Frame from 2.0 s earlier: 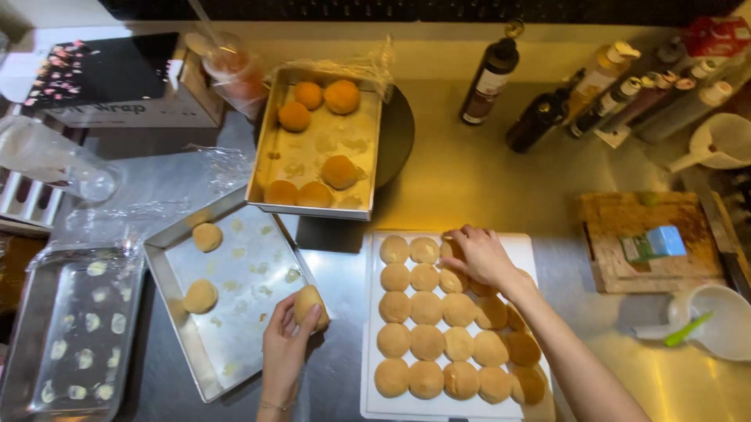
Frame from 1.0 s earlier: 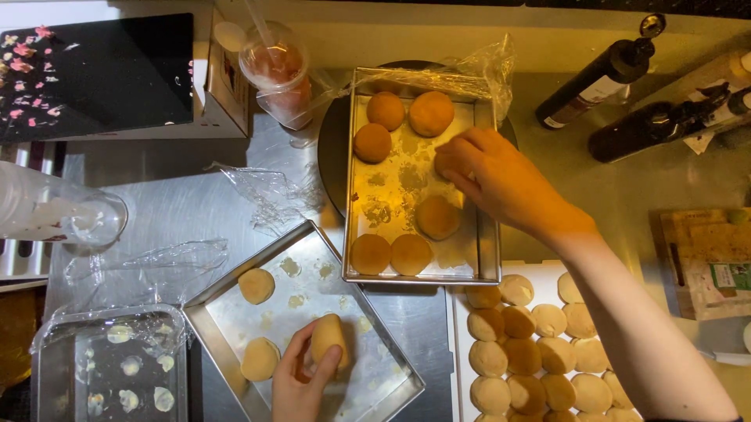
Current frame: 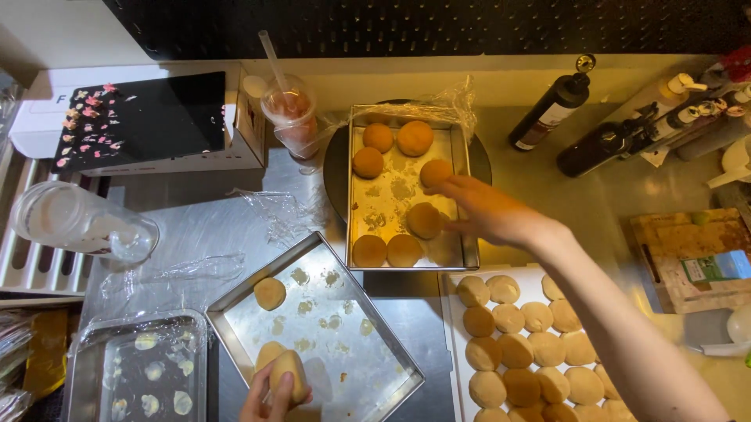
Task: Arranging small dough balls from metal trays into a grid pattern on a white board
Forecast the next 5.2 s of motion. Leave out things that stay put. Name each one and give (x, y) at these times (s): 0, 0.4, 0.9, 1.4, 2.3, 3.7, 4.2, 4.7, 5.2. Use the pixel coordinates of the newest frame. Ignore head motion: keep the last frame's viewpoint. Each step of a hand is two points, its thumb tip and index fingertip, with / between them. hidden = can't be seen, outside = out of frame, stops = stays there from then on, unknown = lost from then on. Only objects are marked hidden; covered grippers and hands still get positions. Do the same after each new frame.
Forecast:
round dough ball: (289, 375) (331, 353) (472, 356) (532, 277) (536, 289) stops
large round dough ball: (414, 137) (414, 137) (414, 137) (414, 137) (414, 137) (406, 131) (606, 379) (631, 331) (537, 262)
left hand: (288, 371)/(285, 360) (332, 352)/(334, 334) (491, 375)/(469, 330) (531, 295)/(530, 264) (464, 276)/(458, 268) (419, 147)/(389, 121) (631, 396)/(597, 362) (469, 282)/(462, 275) (483, 290)/(455, 273)
right hand: (443, 224)/(425, 192) (452, 248)/(413, 212) (595, 235)/(594, 221) (552, 290)/(550, 269) (575, 278)/(563, 271) (715, 310)/(693, 297) (648, 397)/(615, 364) (629, 342)/(633, 312) (532, 281)/(535, 240)

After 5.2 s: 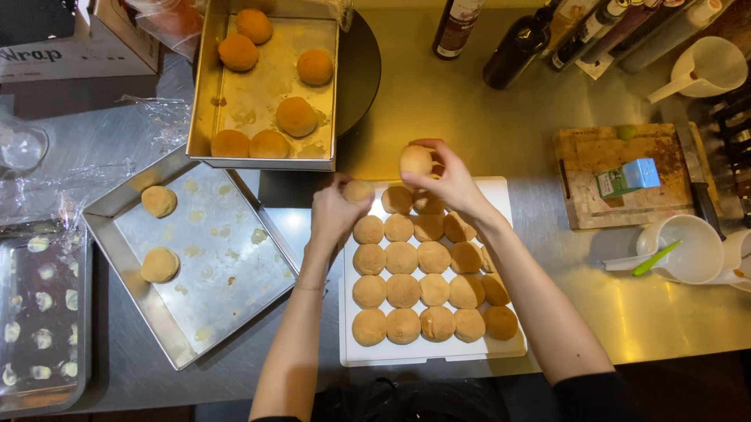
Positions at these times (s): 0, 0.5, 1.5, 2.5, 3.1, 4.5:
large round dough ball: (417, 163) (358, 191) (369, 202) stops
small round dough ball: (357, 192) (321, 198) (348, 194) (493, 192) (493, 194) (490, 199)
left hand: (373, 198)/(351, 183) (312, 181)/(325, 194) (347, 178)/(348, 207) (508, 193)/(496, 177) (461, 179)/(461, 177) (435, 357)/(434, 318)
right hand: (401, 178)/(416, 141) (360, 209)/(348, 174) (393, 209)/(398, 187) (510, 190)/(504, 187) (508, 181)/(498, 174) (463, 344)/(496, 313)

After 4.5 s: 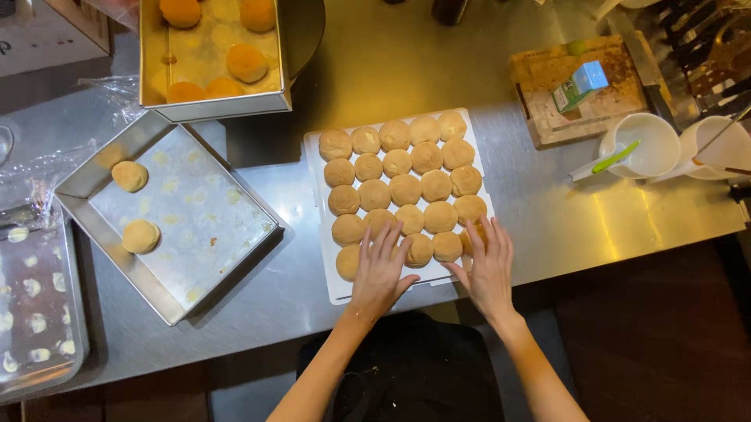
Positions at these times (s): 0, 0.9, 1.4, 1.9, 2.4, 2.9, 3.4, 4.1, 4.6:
pale dough ball: (140, 237) (140, 237) (140, 237) (178, 231) (163, 235) (205, 241) outside hidden hidden
pale dough ball: (129, 176) (129, 176) (129, 176) (129, 176) (135, 169) (230, 243) outside hidden hidden
left hand: (419, 279)/(411, 239) (342, 295)/(326, 271) (315, 302)/(312, 274) (185, 256)/(174, 218) (165, 253)/(158, 213) (225, 266)/(215, 208) outside outside/(687, 391) (88, 348)/(42, 355)
right hand: (443, 261)/(467, 221) (451, 270)/(462, 262) (435, 285)/(438, 275) (179, 207)/(177, 184) (139, 183)/(129, 155) (227, 240)/(235, 217) outside outside (358, 265)/(353, 289)

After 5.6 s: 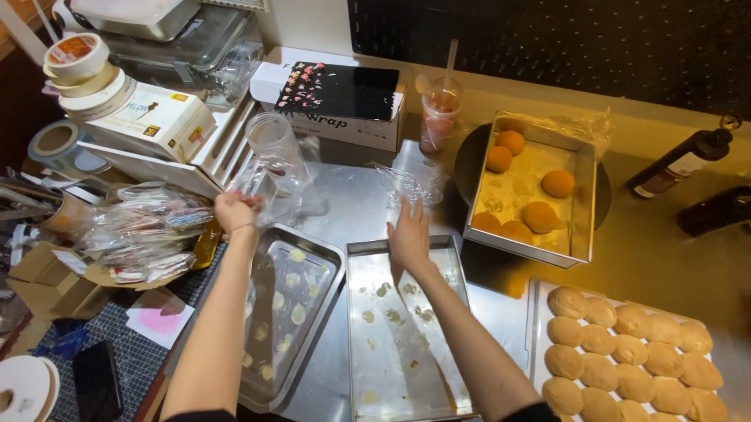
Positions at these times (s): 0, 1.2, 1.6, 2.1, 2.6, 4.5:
square metal tray: (408, 331) (408, 331) (379, 312) outside outside hidden
rounded steel tray: (282, 316) (299, 302) (361, 310) outside outside hidden
clear plastic wrap: (264, 193) (443, 398) (416, 410) outside outside hidden
clear plastic wrap: (413, 185) (447, 396) (415, 401) outside outside hidden
left hand: (232, 199)/(242, 199) (249, 305)/(232, 307) (326, 285)/(312, 289) unknown
right hand: (390, 228)/(403, 201) (455, 390)/(455, 392) (435, 406)/(425, 400) unknown

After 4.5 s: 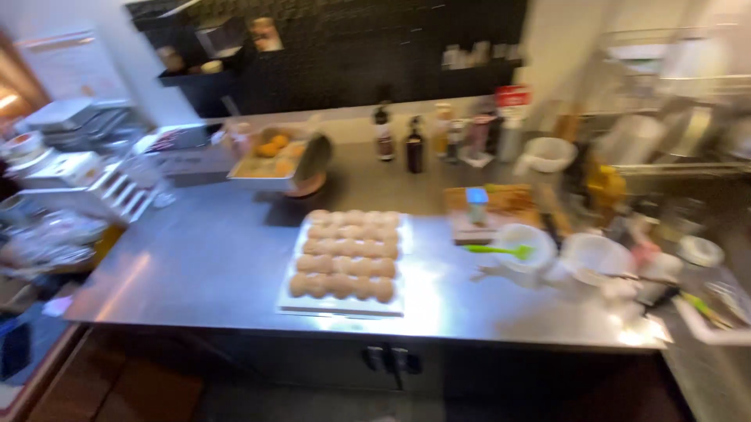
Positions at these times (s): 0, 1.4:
deep rectangular metal tray: (272, 158) (186, 269)
left hand: (434, 413)/(431, 403) (154, 324)/(157, 320)

